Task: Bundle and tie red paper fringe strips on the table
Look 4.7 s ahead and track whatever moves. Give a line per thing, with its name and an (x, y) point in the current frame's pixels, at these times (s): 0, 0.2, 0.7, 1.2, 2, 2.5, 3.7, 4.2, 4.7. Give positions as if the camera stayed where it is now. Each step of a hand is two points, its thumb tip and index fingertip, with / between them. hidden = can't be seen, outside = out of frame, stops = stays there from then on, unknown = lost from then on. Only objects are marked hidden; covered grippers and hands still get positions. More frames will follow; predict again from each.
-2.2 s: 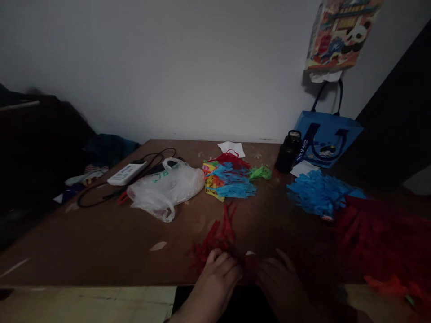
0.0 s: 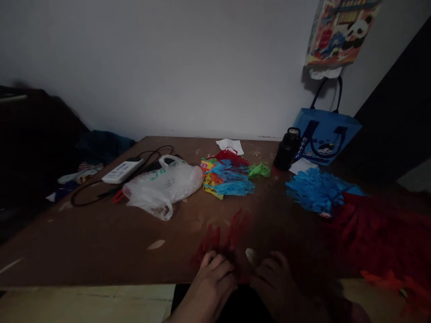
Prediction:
bunch of red paper fringe strips: (242, 269) (244, 269) (242, 270) (249, 301) (252, 283) (257, 289) (259, 290) (239, 298) (244, 277)
left hand: (235, 282)/(240, 287) (231, 275)/(237, 283) (234, 277)/(241, 279) (246, 287)/(253, 295) (251, 275)/(251, 276) (238, 268)/(239, 280) (228, 294)/(234, 303) unknown
right hand: (255, 280)/(250, 283) (261, 272)/(255, 283) (256, 275)/(249, 277) (272, 281)/(259, 290) (259, 283)/(251, 274) (274, 264)/(269, 260) (282, 287)/(274, 264) (232, 305)/(231, 288) unknown

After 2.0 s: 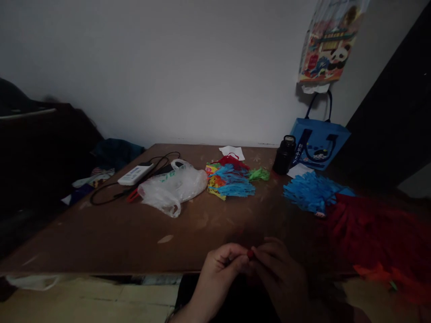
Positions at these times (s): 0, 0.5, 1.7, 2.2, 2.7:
bunch of red paper fringe strips: (251, 262) (254, 268) (256, 268) (240, 281) (244, 262)
left hand: (249, 256)/(249, 259) (239, 250)/(239, 261) (230, 268)/(235, 276) unknown
right hand: (256, 261)/(250, 255) (269, 248)/(265, 246) (276, 269)/(270, 250) (234, 285)/(232, 273) unknown

